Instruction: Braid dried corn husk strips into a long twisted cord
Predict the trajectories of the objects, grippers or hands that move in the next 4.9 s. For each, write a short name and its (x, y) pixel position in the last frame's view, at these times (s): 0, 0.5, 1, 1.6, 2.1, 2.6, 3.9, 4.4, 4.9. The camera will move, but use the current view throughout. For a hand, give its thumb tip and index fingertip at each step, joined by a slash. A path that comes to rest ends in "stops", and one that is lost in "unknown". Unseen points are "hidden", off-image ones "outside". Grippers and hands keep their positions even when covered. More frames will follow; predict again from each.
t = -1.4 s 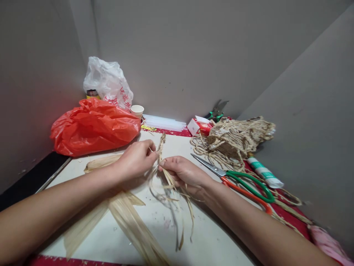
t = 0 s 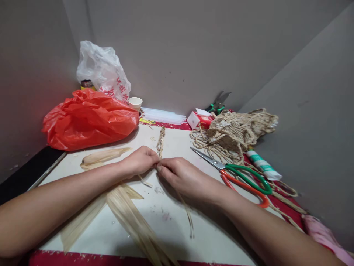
left hand: (160, 162)/(153, 167) (167, 160)/(161, 165) (170, 161)/(165, 168) (157, 167)/(153, 169) (161, 150)/(155, 158) (162, 160)/(160, 167) (166, 161)/(161, 167) (166, 163)/(161, 168) (154, 158)/(151, 165)
right hand: (161, 168)/(163, 178) (165, 156)/(177, 171) (160, 155)/(172, 167) (157, 156)/(170, 166) (158, 155)/(162, 162) (159, 164)/(163, 172) (158, 151)/(166, 167) (158, 157)/(174, 165) (160, 154)/(173, 164)

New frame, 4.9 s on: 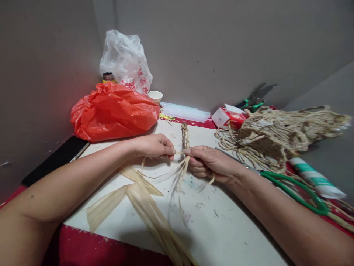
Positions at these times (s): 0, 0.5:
left hand: (177, 154)/(172, 162) (170, 129)/(164, 135)

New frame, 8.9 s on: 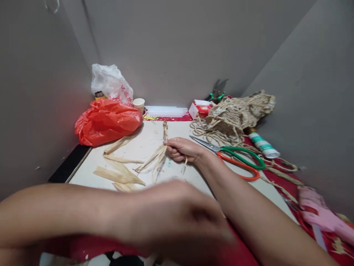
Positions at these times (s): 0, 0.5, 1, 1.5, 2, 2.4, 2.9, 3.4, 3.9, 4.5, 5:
wide split corn husk piece: (122, 174) (122, 174) (117, 174) (112, 153) (106, 127) (99, 115) (141, 155) (155, 155) (153, 157) (138, 151) (134, 171)
left hand: (199, 195)/(195, 202) (120, 158)/(118, 159) (100, 173)/(102, 172) (99, 155)/(100, 154) (96, 107)/(96, 96) (89, 84)/(91, 81) (150, 136)/(149, 130) (164, 143)/(161, 137) (167, 142)/(163, 136) (114, 86)/(115, 76) (140, 152)/(141, 152)
right hand: (164, 143)/(174, 149) (164, 144)/(174, 149) (164, 144)/(174, 150) (163, 143)/(174, 150) (162, 144)/(167, 152) (162, 143)/(167, 151) (162, 142)/(174, 146) (163, 138)/(174, 144) (163, 140)/(169, 146) (165, 143)/(164, 148) (163, 142)/(168, 148)

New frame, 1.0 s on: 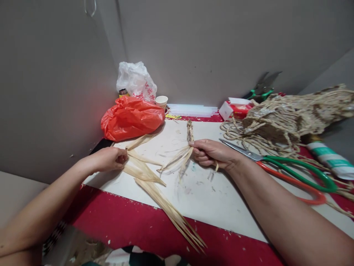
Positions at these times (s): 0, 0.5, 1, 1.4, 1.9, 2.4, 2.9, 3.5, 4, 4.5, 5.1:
braided corn husk cord: (190, 138) (190, 137) (190, 136) (191, 135) (194, 134) (195, 131) stops
wide split corn husk piece: (139, 170) (140, 149) (137, 123) (127, 111) (165, 154) (178, 156) (177, 158) (170, 150) (160, 169) (131, 153) (121, 146)
left hand: (122, 166)/(123, 166) (125, 149)/(125, 149) (126, 103)/(125, 92) (119, 79)/(121, 77) (176, 134)/(174, 128) (191, 143)/(186, 137) (194, 143)/(190, 136) (150, 79)/(152, 69) (167, 151)/(166, 150) (131, 144)/(126, 147) (198, 141)/(192, 138)
right hand: (189, 144)/(201, 152) (188, 143)/(201, 152) (187, 144)/(193, 153) (187, 143)/(192, 153) (188, 142)/(202, 148) (189, 138)/(202, 146) (188, 140)/(195, 147) (190, 143)/(189, 149) (189, 142)/(194, 149) (191, 140)/(191, 148) (194, 140)/(201, 146)

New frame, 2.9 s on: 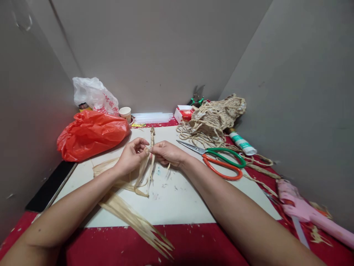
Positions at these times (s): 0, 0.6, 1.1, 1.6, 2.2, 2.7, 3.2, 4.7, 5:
wide split corn husk piece: (139, 170) (114, 172) (116, 190) (98, 174) (86, 168) stops
left hand: (152, 152)/(149, 147) (84, 107)/(84, 98) (123, 168)/(125, 166) (97, 163)/(92, 168) (155, 150)/(152, 148) (155, 155)/(157, 161) (152, 153)/(155, 159) (152, 159)/(155, 156) (147, 150)/(150, 150)
right hand: (148, 150)/(155, 155) (151, 153)/(151, 158) (150, 152)/(155, 157) (151, 150)/(153, 157) (152, 150)/(159, 154) (152, 148)/(162, 157) (149, 152)/(159, 158) (148, 154)/(155, 156) (149, 153)/(155, 154)

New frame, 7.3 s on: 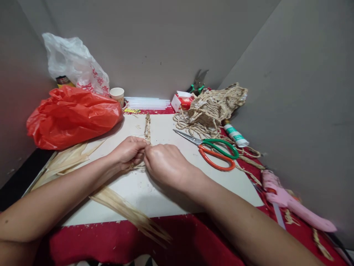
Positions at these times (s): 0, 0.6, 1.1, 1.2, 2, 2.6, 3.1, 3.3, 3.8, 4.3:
left hand: (153, 145)/(145, 150) (152, 142)/(148, 149) (153, 147)/(150, 153) (153, 147)/(151, 153) (146, 154)/(143, 157) (153, 164)/(144, 169) (148, 147)/(147, 151) (147, 148)/(146, 152) (149, 146)/(145, 153) (150, 149)/(147, 156)
right hand: (148, 158)/(147, 162) (147, 151)/(149, 147) (151, 148)/(151, 155) (150, 147)/(153, 155) (147, 147)/(157, 150) (146, 146)/(151, 149) (148, 145)/(152, 150) (149, 150)/(152, 153) (147, 151)/(150, 155) (155, 150)/(158, 157)

